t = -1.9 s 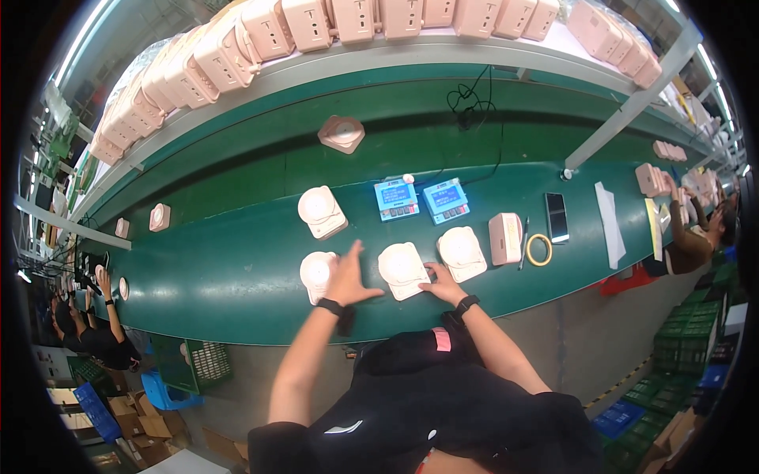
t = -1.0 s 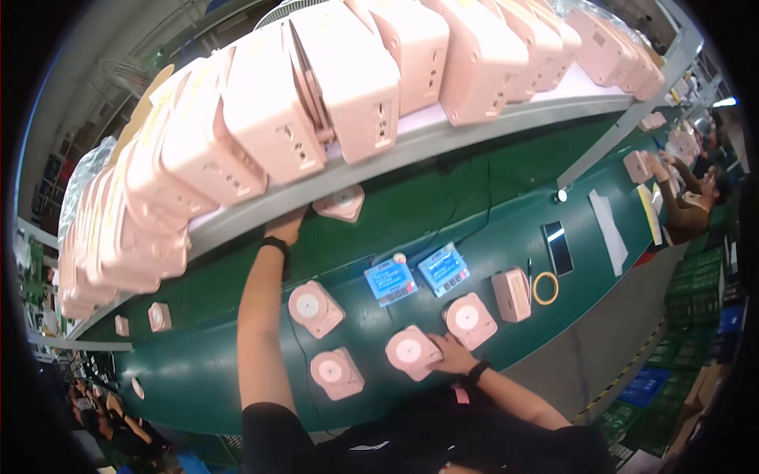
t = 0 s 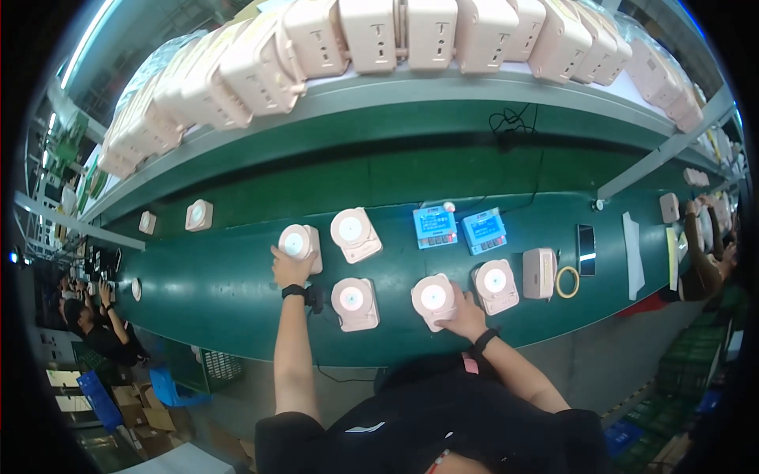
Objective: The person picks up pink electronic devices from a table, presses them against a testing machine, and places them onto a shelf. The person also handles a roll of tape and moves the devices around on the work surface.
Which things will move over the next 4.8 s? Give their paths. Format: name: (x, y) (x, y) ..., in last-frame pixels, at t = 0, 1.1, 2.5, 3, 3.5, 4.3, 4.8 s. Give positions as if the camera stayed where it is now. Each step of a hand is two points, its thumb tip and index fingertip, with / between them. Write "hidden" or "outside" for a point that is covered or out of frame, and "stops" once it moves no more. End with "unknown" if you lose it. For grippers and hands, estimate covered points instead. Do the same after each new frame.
pink record-player-shaped speaker: (300, 248) (315, 251) (324, 245) (322, 252) stops
pink record-player-shaped speaker: (434, 301) (439, 315) (446, 311) (444, 311) (452, 308) (541, 286) (562, 291)
pink record-player-shaped speaker: (538, 273) (538, 273) (538, 273) (538, 273) (538, 273) (538, 273) (554, 266)
left hand: (316, 253)/(275, 245) (350, 250)/(315, 258) (344, 271)/(323, 260) (400, 334)/(396, 317) (393, 325)/(391, 316) stops
right hand: (439, 325)/(453, 283) (437, 321)/(456, 280) (438, 319)/(455, 279) (428, 318)/(445, 279) (430, 319)/(446, 278) (520, 277)/(523, 262) (525, 275)/(562, 260)

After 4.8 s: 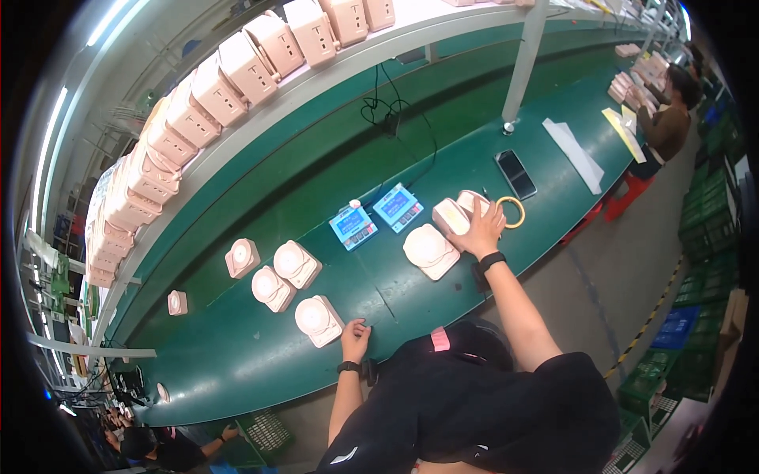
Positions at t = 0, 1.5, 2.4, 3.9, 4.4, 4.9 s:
pink record-player-shaped speaker: (451, 218) hidden (447, 76) stops
pink record-player-shaped speaker: (472, 204) hidden (463, 70) stops
pink record-player-shaped speaker: (242, 257) (269, 239) (289, 362) (292, 352) stops
yellow tape roll: (510, 212) (510, 212) (519, 200) (362, 279) (368, 283) (372, 291)
left hand: (368, 328)/(363, 322) (267, 267)/(257, 252) (303, 373)/(278, 380) (363, 308)/(357, 306) (364, 305)/(362, 301) (367, 306)/(363, 303)
right hand: (456, 227)/(481, 195) (420, 107)/(426, 91) (514, 220)/(515, 214) (373, 300)/(375, 294) (374, 302)/(379, 298) (376, 299)/(385, 296)

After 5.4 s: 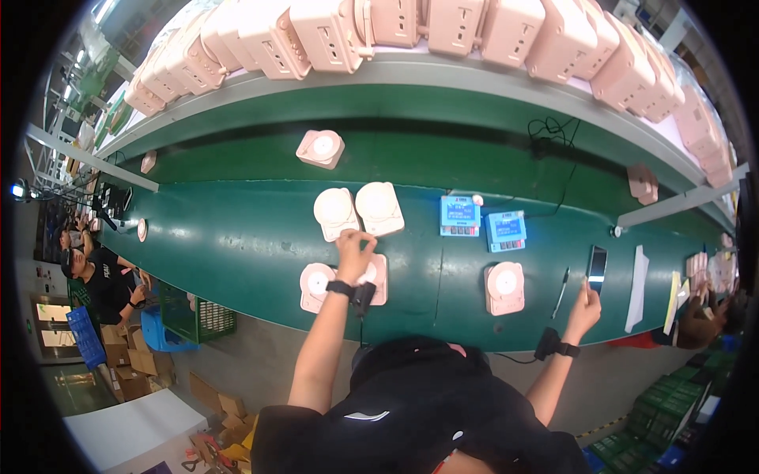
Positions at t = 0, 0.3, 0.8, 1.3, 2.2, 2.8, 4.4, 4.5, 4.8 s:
pink record-player-shaped speaker: (336, 213) (336, 213) (336, 213) (336, 213) (336, 213) (323, 240) hidden hidden hidden
pink record-player-shaped speaker: (320, 148) (320, 148) (320, 148) (320, 148) (320, 148) (320, 148) (320, 312) (322, 314) (339, 306)
yellow tape roll: (586, 290) (570, 292) (550, 286) (544, 295) (545, 289) stops
left hand: (376, 244)/(374, 243) (373, 234)/(371, 234) (363, 229)/(350, 224) (407, 220)/(370, 223) (403, 220)/(363, 212) (303, 240)/(293, 225) (319, 329)/(323, 277) (322, 334)/(328, 283) (340, 325)/(334, 278)
right hand: (581, 288)/(582, 290) (568, 291)/(575, 285) (545, 290)/(548, 289) (528, 304)/(537, 297) (529, 323)/(537, 316) (506, 253)/(512, 237) (351, 318)/(328, 292) (350, 322)/(325, 297) (355, 321)/(335, 290)

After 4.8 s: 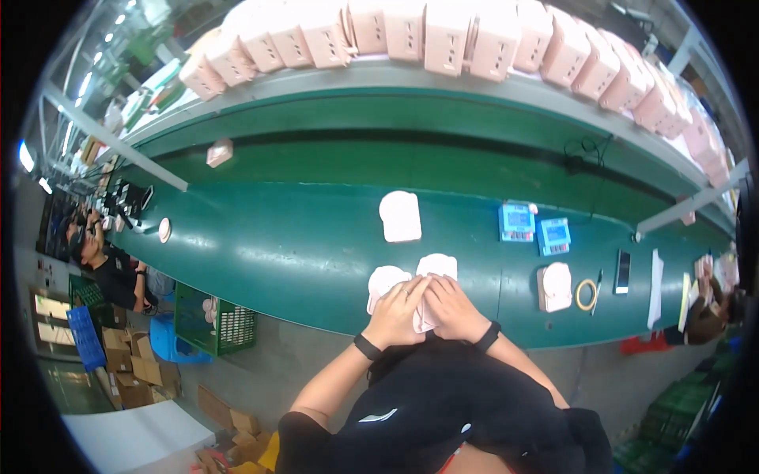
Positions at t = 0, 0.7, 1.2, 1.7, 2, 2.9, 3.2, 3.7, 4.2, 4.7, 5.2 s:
pink record-player-shaped speaker: (425, 308) (333, 289) (337, 290) (335, 290) (335, 290) (337, 290) (336, 291) (331, 293) (337, 290) (360, 288) (361, 292)
left hand: (423, 328)/(427, 278) (340, 295)/(301, 292) (356, 303)/(317, 308) (355, 306)/(313, 305) (356, 306)/(312, 305) (355, 306)/(313, 304) (356, 306)/(313, 305) (354, 309)/(310, 310) (342, 281)/(307, 281) (376, 292)/(339, 280) (411, 236)/(367, 221)
right hand: (435, 324)/(420, 292) (550, 296)/(574, 285) (548, 300)/(560, 288) (551, 302)/(556, 292) (551, 302)/(557, 292) (546, 302)/(557, 291) (545, 303)/(556, 291) (533, 302)/(556, 288) (541, 302)/(563, 284) stops

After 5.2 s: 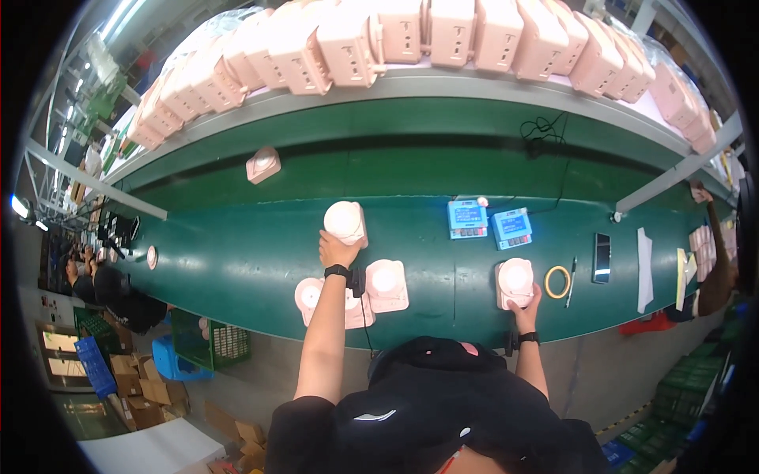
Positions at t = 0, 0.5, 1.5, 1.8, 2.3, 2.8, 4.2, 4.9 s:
pink record-player-shaped speaker: (345, 224) (402, 240) (442, 278) (444, 278) (441, 287) (443, 291) (471, 283) (512, 284)
pink record-player-shaped speaker: (387, 284) (387, 284) (387, 284) (387, 284) (387, 284) (387, 284) (387, 284) (451, 269)
pink record-player-shaped speaker: (515, 283) (518, 283) (530, 283) (540, 276) (592, 197) (580, 169) (624, 172) (624, 172)
pink record-player-shaped speaker: (358, 308) (358, 308) (358, 308) (358, 308) (358, 308) (358, 308) (358, 308) (418, 303)
pink record-player-shaped speaker: (310, 299) (310, 299) (310, 299) (310, 299) (310, 299) (310, 299) (313, 299) (380, 293)
left hand: (362, 241)/(319, 231) (412, 258)/(374, 228) (442, 300)/(415, 284) (445, 301)/(416, 283) (439, 311)/(417, 293) (440, 314)/(419, 298) (312, 294)/(283, 290) (388, 292)/(357, 282)
right hand: (509, 302)/(534, 282) (505, 304)/(530, 285) (496, 302)/(527, 271) (512, 293)/(536, 268) (597, 210)/(598, 197) (587, 175)/(579, 172) (474, 314)/(469, 303) (502, 310)/(503, 301)

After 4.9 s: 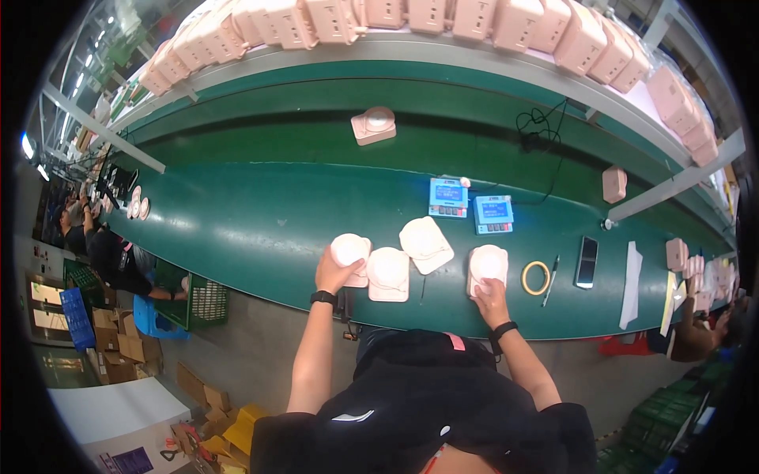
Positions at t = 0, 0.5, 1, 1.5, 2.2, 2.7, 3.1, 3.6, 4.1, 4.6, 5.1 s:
pink record-player-shaped speaker: (487, 270) (521, 258) (519, 248) (520, 254) (523, 267) (547, 235) (573, 183) (592, 175) stops
pink record-player-shaped speaker: (426, 244) (451, 239) (451, 239) (451, 239) (451, 239) (451, 239) (451, 239) (451, 239) (450, 237) (465, 249) (487, 265)
pink record-player-shaped speaker: (388, 274) (433, 283) stops
pink record-player-shaped speaker: (351, 258) (395, 265) stops
pink record-player-shaped speaker: (374, 124) (374, 124) (393, 140) (401, 156) (383, 216) stops
left hand: (361, 261)/(333, 247) (360, 187)/(339, 174) (378, 146)/(377, 119) (389, 182)/(379, 143) (363, 228)/(358, 227) (362, 229)/(357, 228) (357, 238)/(355, 237) (353, 243)/(350, 240) (372, 240)/(361, 233) (383, 266)/(371, 256) (381, 263)/(370, 255)
right hand: (475, 297)/(477, 288) (495, 298)/(499, 286) (495, 305)/(497, 294) (493, 301)/(497, 291) (493, 287)/(515, 275) (530, 249)/(543, 243) (572, 197)/(575, 197) (556, 215)/(569, 210) (453, 258)/(469, 227) (459, 272)/(484, 241) (475, 284)/(506, 261)

